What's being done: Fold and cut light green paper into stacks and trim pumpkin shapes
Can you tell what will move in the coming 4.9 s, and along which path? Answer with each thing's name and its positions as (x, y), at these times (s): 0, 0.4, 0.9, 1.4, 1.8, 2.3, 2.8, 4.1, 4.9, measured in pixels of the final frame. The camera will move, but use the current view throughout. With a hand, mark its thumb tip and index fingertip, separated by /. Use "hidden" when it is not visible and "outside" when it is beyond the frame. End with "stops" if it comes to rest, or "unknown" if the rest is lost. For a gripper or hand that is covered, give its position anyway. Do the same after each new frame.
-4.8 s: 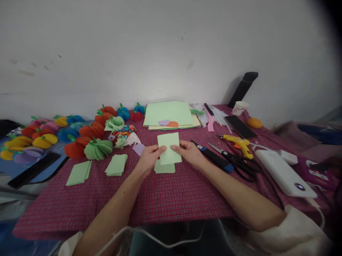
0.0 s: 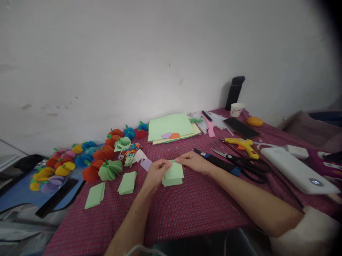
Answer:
light green paper sheet: (174, 171) (175, 173) (175, 174) (175, 174) (176, 175) (177, 175) (177, 163) (186, 176) (178, 175)
left hand: (171, 164)/(171, 167) (172, 165)/(172, 169) (171, 162)/(173, 171) (170, 162)/(173, 172) (173, 165)/(173, 172) (174, 167)/(175, 171) (171, 163)/(173, 170) (178, 173)/(178, 183) (174, 164)/(173, 169)
right hand: (177, 160)/(181, 169) (177, 164)/(180, 170) (177, 164)/(179, 170) (176, 164)/(178, 170) (177, 164)/(177, 169) (176, 164)/(176, 168) (180, 154)/(180, 158) (177, 163)/(185, 169) (176, 166)/(180, 173)

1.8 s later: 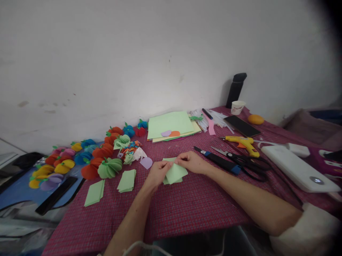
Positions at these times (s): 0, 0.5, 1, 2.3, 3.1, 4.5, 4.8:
light green paper sheet: (176, 173) (177, 173) (177, 161) (186, 174) (178, 173) (170, 160) (171, 160)
left hand: (173, 163)/(173, 170) (173, 164)/(175, 168) (171, 161)/(173, 168) (178, 171)/(178, 181) (173, 162)/(173, 167) stops
right hand: (177, 162)/(177, 167) (176, 162)/(176, 166) (180, 152)/(180, 156) (177, 161)/(185, 167) (176, 164)/(180, 171) (176, 164)/(178, 167) (177, 167)/(177, 170)

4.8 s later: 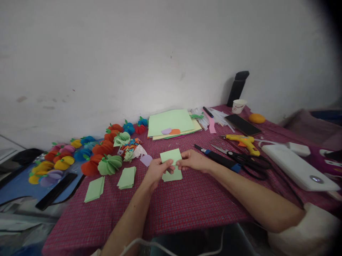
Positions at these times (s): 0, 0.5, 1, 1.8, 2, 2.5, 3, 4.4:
light green paper sheet: (171, 158) (173, 154) (172, 157) (171, 162) (170, 164) (172, 163) (176, 167) (172, 158)
left hand: (172, 160)/(173, 166) (165, 155)/(166, 165) (174, 162)/(174, 167) (173, 160)/(174, 162) (174, 161)/(174, 165) (172, 161)/(172, 164) (168, 159)/(168, 165) (169, 159)/(169, 162)
right hand: (177, 164)/(177, 167) (179, 161)/(179, 164) (177, 165)/(177, 168) (177, 160)/(179, 165) (177, 163)/(178, 168) (179, 158)/(178, 162) (180, 156)/(181, 160) (178, 160)/(178, 164)

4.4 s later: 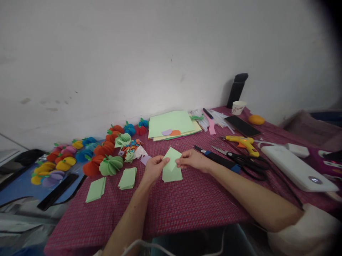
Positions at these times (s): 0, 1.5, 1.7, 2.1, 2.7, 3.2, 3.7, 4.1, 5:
light green paper sheet: (172, 159) (127, 177) stops
light green paper sheet: (173, 173) (173, 173) (173, 173) (173, 173) (173, 173) (173, 173) (173, 165) (177, 146) (167, 152)
left hand: (169, 159)/(169, 163) (122, 178)/(119, 179) (127, 174)/(122, 167) (139, 177)/(138, 167) (149, 175)/(146, 164) (170, 153)/(172, 149) (161, 151)/(163, 149) (155, 148)/(160, 152) (166, 153)/(168, 151)
right hand: (178, 161)/(178, 164) (177, 164)/(177, 168) (177, 162)/(177, 165) (177, 167)/(175, 166) (180, 180)/(180, 178) (180, 177)/(180, 178) (180, 170)/(179, 173) (185, 143)/(184, 146) (178, 153)/(177, 153)

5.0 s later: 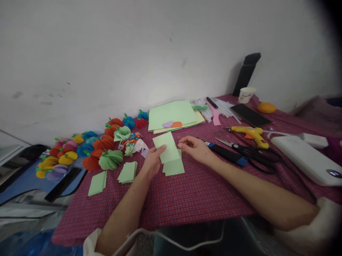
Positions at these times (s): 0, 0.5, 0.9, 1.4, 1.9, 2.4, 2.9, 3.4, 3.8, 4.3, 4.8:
light green paper sheet: (166, 147) (173, 148) (174, 149) (176, 151) (175, 152) (175, 152) (174, 157) (175, 159) (175, 153) stops
left hand: (166, 146)/(169, 144) (170, 148)/(174, 147) (171, 149)/(174, 148) (169, 150)/(171, 145) (167, 150)/(170, 149) (166, 150)/(168, 149) (168, 147)/(172, 145) (172, 150)/(174, 151) (170, 149)/(173, 149) (167, 147)/(171, 148) (167, 146)/(170, 150)
right hand: (180, 146)/(179, 146) (180, 147)/(181, 151) (180, 147)/(178, 150) (182, 148)/(176, 146) (184, 148)/(176, 147) (185, 149)/(176, 148) (185, 153)/(176, 153) (183, 155)/(175, 155) (183, 152)/(175, 149) (181, 143)/(180, 152) (180, 150)/(179, 156)

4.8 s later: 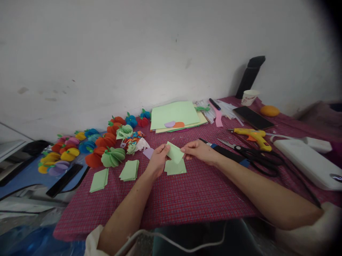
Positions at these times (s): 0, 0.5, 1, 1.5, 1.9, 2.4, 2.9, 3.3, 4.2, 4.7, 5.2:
light green paper sheet: (175, 153) (175, 157) (178, 172) (181, 167) (184, 161) (181, 167) (176, 163) (173, 152) (179, 154) (180, 152) (177, 150)
left hand: (170, 146)/(173, 149) (173, 149)/(174, 150) (181, 160)/(181, 166) (178, 158)/(178, 164) (172, 154)/(172, 160) (179, 156)/(179, 163) (176, 154)/(176, 161) (169, 147)/(176, 157) (174, 149)/(174, 159) (181, 157)/(180, 163) (179, 156)/(179, 162)
right hand: (183, 150)/(182, 155) (182, 152)/(182, 157) (186, 164)/(187, 168) (185, 158)/(186, 162) (187, 152)/(188, 156) (185, 156)/(186, 161) (185, 152)/(186, 157) (184, 149)/(181, 151) (183, 147)/(183, 151) (185, 145)/(185, 149) (181, 155)/(182, 158)

